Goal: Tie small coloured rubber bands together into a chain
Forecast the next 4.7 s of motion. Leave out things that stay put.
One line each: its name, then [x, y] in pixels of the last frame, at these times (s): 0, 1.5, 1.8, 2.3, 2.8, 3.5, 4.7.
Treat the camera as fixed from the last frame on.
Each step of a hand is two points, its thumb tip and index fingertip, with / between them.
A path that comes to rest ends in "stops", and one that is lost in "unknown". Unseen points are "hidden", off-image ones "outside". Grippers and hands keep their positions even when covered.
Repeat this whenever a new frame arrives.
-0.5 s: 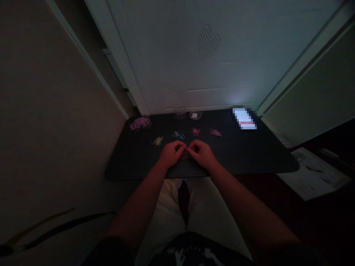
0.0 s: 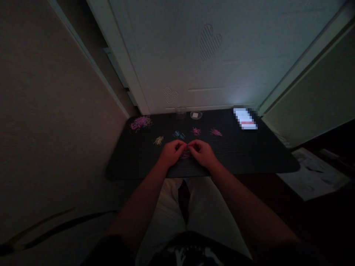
blue rubber band: [186, 146] [186, 145] [187, 145] [187, 147] [182, 142] [177, 136] hidden
left hand: [185, 146]/[186, 147] [186, 147]/[186, 146] [185, 147]/[186, 146] [187, 148]/[187, 148] [182, 143]/[182, 145] [177, 139]/[176, 134] [178, 145]/[181, 145]

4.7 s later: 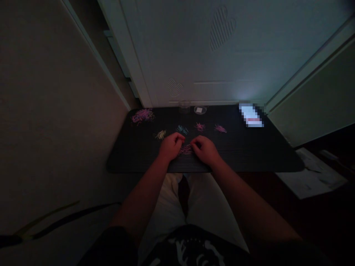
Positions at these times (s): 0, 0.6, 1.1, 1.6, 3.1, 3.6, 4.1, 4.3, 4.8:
left hand: [180, 140]/[184, 140] [188, 147]/[190, 143] [188, 144]/[188, 141] [188, 143]/[187, 140] unknown

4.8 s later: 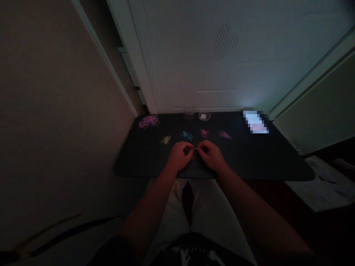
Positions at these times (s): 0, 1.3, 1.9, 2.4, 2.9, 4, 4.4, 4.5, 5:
yellow rubber band: [196, 149] [195, 150] [195, 149] [194, 149] [193, 149] [170, 140] hidden hidden hidden
left hand: [192, 151]/[193, 148] [193, 152]/[193, 153] [191, 151]/[192, 151] [192, 151]/[192, 151] [191, 149]/[191, 149] [171, 143]/[171, 143] [160, 142]/[162, 139] [157, 141]/[161, 138] [172, 151]/[172, 152]
right hand: [199, 150]/[198, 151] [198, 152]/[198, 152] [197, 151]/[196, 151] [197, 151]/[196, 152] [198, 149]/[196, 150] [201, 147]/[198, 147] [201, 147]/[199, 148] [203, 146]/[199, 147] [193, 158]/[191, 155]

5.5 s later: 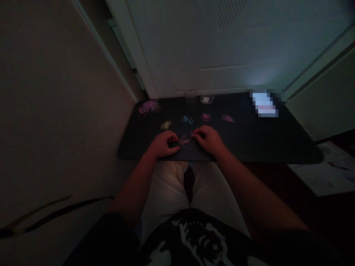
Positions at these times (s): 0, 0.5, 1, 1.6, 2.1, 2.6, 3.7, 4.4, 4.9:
left hand: [178, 148]/[177, 142] [179, 147]/[180, 146] [178, 137]/[176, 141] [191, 132]/[190, 136] stops

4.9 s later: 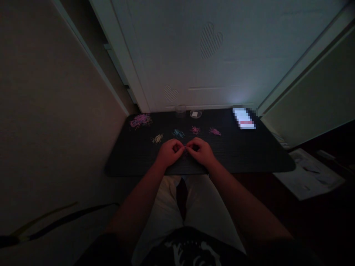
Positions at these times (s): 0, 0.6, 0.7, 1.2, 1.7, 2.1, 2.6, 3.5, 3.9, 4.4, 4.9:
right hand: [187, 148]/[187, 148] [188, 148]/[187, 149] [188, 148]/[187, 149] [188, 148]/[188, 149] [188, 149]/[188, 149] [189, 149]/[189, 149] [188, 149]/[188, 150] [189, 149]/[189, 151] [190, 147]/[190, 148] [191, 145]/[190, 147] [193, 143]/[193, 145]

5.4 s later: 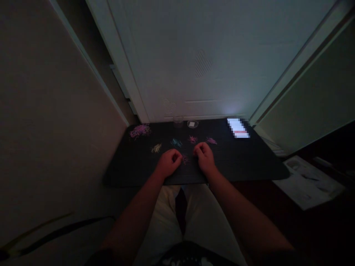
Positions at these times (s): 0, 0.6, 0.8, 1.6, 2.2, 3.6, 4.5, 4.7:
purple rubber band: [194, 152] [184, 156] [188, 152] [216, 139] hidden hidden hidden hidden
left hand: [181, 157]/[180, 158] [182, 158]/[182, 158] [182, 158]/[181, 158] [182, 157]/[181, 158] [183, 159]/[183, 155] [174, 159]/[174, 160] [178, 156]/[177, 157] [177, 156]/[177, 157]
right hand: [197, 147]/[197, 150] [187, 156]/[185, 158] [190, 152]/[189, 153] [225, 133]/[219, 135] [201, 134]/[198, 136] [195, 155]/[192, 156] [182, 154]/[180, 155] [183, 153]/[181, 154]

